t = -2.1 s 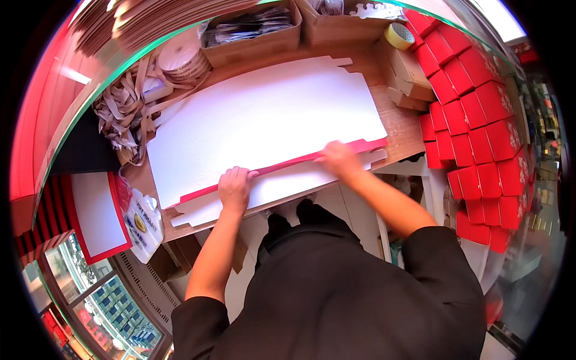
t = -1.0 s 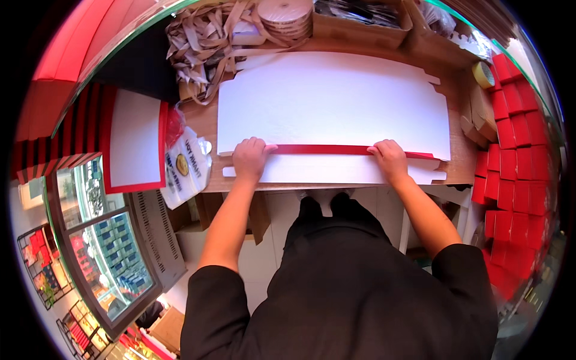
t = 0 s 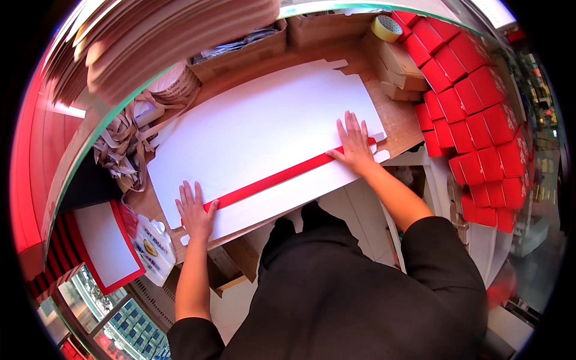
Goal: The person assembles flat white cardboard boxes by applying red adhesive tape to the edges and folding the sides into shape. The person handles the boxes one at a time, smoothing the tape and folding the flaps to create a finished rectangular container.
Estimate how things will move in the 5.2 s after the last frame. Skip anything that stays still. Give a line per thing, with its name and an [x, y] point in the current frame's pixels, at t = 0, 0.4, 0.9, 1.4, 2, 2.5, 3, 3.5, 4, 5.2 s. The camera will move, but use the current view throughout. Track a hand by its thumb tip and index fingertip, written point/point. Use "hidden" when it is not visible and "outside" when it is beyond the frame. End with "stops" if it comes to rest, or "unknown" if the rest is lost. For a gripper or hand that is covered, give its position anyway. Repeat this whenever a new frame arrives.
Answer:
white and red cardboard box blank: [264, 129] [256, 131] [259, 129] [263, 124] [259, 144] [223, 138] [215, 160] [205, 155] [203, 151] [185, 144]
left hand: [217, 202]/[195, 184] [220, 194]/[197, 178] [219, 198]/[196, 180] [218, 194]/[195, 180] [256, 210]/[259, 203] [315, 214]/[307, 200] [293, 221]/[286, 216] [280, 216]/[277, 210] [265, 204]/[259, 209] [268, 185]/[265, 190]
right hand: [328, 153]/[339, 120] [329, 145]/[339, 117] [320, 143]/[329, 116] [338, 126]/[348, 107] [394, 115]/[389, 115] [316, 188]/[313, 191] [313, 187]/[303, 183] [293, 180]/[289, 175] [282, 176]/[279, 165] [272, 158]/[285, 154]

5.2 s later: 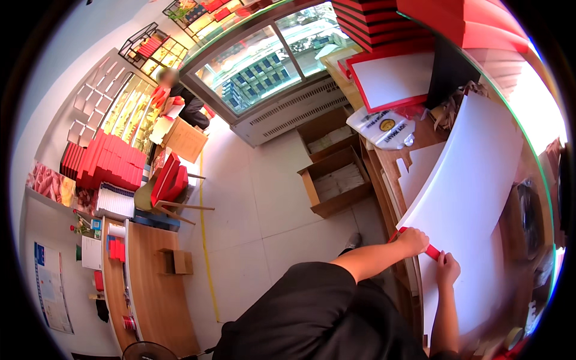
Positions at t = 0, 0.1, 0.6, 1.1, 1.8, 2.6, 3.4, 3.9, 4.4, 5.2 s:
white and red cardboard box blank: [468, 180] [469, 179] [480, 200] [452, 276] [466, 244] [463, 229] [467, 233] [472, 228] [469, 231] [470, 239]
left hand: [424, 246]/[421, 243] [429, 256]/[433, 246] [414, 268]/[420, 266] [418, 192]/[434, 190] [410, 217]/[420, 215] [419, 210]/[415, 200] [423, 216]/[427, 215] [428, 204]/[438, 194] [425, 215]/[445, 205] [421, 198]/[433, 200]
right hand: [445, 252]/[445, 263] [477, 245]/[479, 244] [503, 257]/[500, 251] [407, 277]/[406, 276] [422, 263]/[433, 258] [436, 283]/[438, 280] [444, 286]/[452, 286] [435, 242]/[444, 233] [436, 241]/[443, 235] [441, 311]/[456, 320]

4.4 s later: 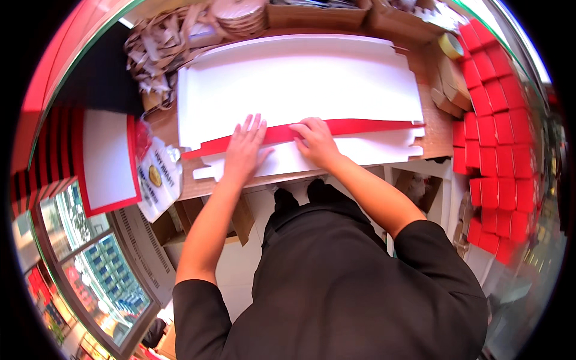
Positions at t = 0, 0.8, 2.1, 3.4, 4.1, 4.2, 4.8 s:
white and red cardboard box blank: [299, 88] [308, 86] [286, 84] [329, 86] [321, 84] [316, 88] [303, 89]
left hand: [265, 147]/[257, 119] [243, 151]/[248, 134] [240, 137]/[233, 137] [329, 123]/[320, 123] [350, 127]/[339, 127] [321, 132]/[308, 131] [250, 139]/[239, 138]
right hand: [299, 137]/[294, 128] [381, 127]/[397, 110] [272, 137]/[268, 133] [366, 126]/[373, 125] [367, 126]/[374, 126] [371, 125]/[377, 125] [309, 130]/[317, 130]

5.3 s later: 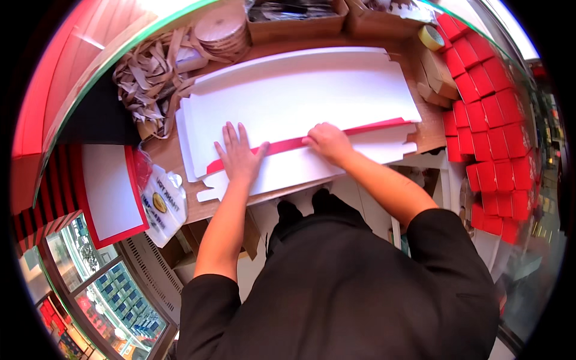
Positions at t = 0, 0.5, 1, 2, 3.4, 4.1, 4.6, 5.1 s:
white and red cardboard box blank: [295, 101] [311, 100] [315, 99] [310, 101] [276, 105] [247, 124] [232, 118] [234, 119]
right hand: [311, 135]/[322, 136] [357, 131]/[370, 131] [354, 127]/[368, 101] [363, 118]/[380, 99] [360, 161]/[354, 161] [332, 179]/[329, 171] [312, 153]/[307, 150] [314, 165]/[312, 158]

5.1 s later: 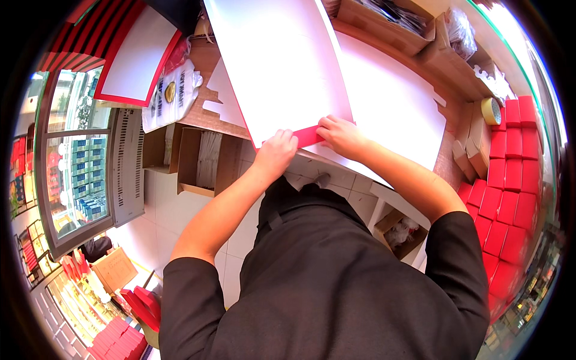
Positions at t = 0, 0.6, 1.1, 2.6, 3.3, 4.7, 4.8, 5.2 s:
white and red cardboard box blank: [281, 61] [282, 62] [282, 60] [278, 54] [278, 46] [248, 56] [248, 56] [258, 56]
left hand: [291, 151]/[290, 143] [288, 150]/[288, 146] [271, 154]/[275, 147] [292, 130]/[290, 136] [300, 139]/[301, 125] [254, 158]/[267, 148] [256, 159]/[271, 149] [294, 184]/[308, 176]
right hand: [323, 144]/[324, 136] [322, 143]/[322, 137] [331, 135]/[327, 131] [319, 117]/[328, 126] [368, 115]/[366, 106] [322, 142]/[319, 144] [321, 149]/[320, 148] [333, 136]/[334, 134]

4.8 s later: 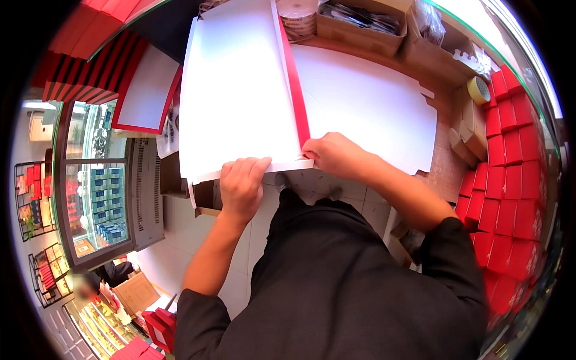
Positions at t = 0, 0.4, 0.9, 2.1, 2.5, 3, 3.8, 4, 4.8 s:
white and red cardboard box blank: [239, 83] [251, 81] [260, 87] [271, 78] [272, 83] [272, 79] [270, 80] [266, 80] [288, 77]
left hand: [256, 170]/[266, 159] [293, 190]/[303, 180] [236, 176]/[237, 166] [263, 163]/[264, 161] [262, 164]/[264, 162] [264, 157]/[266, 150] [271, 160]/[270, 160] [271, 161]/[273, 162] [291, 162]/[296, 158]
right hand: [314, 156]/[314, 156] [327, 144]/[327, 143] [352, 144]/[342, 138] [343, 138]/[342, 138] [337, 135]/[331, 135] [334, 129]/[327, 131] [336, 136]/[334, 137] [335, 138]/[330, 138] [329, 151]/[322, 153]

